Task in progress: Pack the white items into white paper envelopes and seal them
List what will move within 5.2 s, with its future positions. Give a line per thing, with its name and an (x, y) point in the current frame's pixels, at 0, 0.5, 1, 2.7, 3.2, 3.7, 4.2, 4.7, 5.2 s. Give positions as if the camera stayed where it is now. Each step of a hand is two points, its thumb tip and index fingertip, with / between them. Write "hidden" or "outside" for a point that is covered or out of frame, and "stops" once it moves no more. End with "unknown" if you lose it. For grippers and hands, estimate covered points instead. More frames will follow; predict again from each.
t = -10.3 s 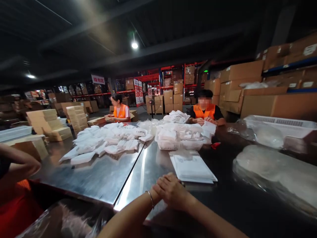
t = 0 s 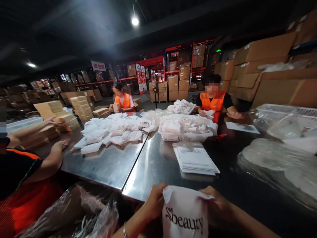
white Sbeauty paper envelope: (185, 214) (196, 202) (194, 208) (192, 200) (194, 197) (198, 197) (209, 200) (255, 218) (255, 218)
left hand: (169, 192)/(170, 202) (189, 214)/(195, 209) (185, 220)/(192, 210) unknown
right hand: (204, 197)/(202, 210) (214, 212)/(200, 203) (212, 223)/(198, 213) (208, 199)/(210, 206) (193, 193)/(194, 181) (199, 199)/(201, 184) (211, 197)/(204, 182) (229, 198)/(201, 181) (212, 197)/(202, 190)

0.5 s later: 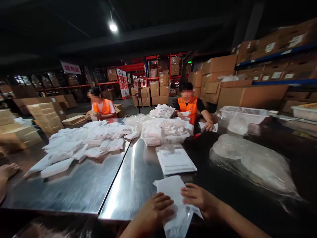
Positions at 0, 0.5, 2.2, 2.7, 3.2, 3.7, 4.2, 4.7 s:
white Sbeauty paper envelope: (176, 204) (175, 210) (173, 202) (173, 199) (176, 198) (185, 200) (218, 207) (218, 207)
left hand: (170, 218)/(176, 211) (168, 224)/(174, 212) unknown
right hand: (192, 208)/(180, 202) (192, 219)/(179, 214) (187, 196)/(190, 203) (174, 194)/(175, 181) (180, 198)/(182, 182) (189, 194)/(184, 180) (203, 192)/(181, 180) (190, 194)/(181, 189)

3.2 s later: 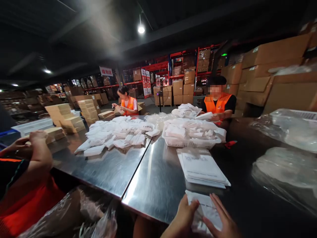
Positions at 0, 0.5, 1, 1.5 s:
white Sbeauty paper envelope: (205, 212) (221, 218) outside outside
left hand: (200, 200)/(202, 195) (204, 215)/(201, 202) unknown
right hand: (206, 213)/(208, 195) (220, 212)/(211, 193) (241, 216)/(208, 192) (221, 212)/(208, 203)

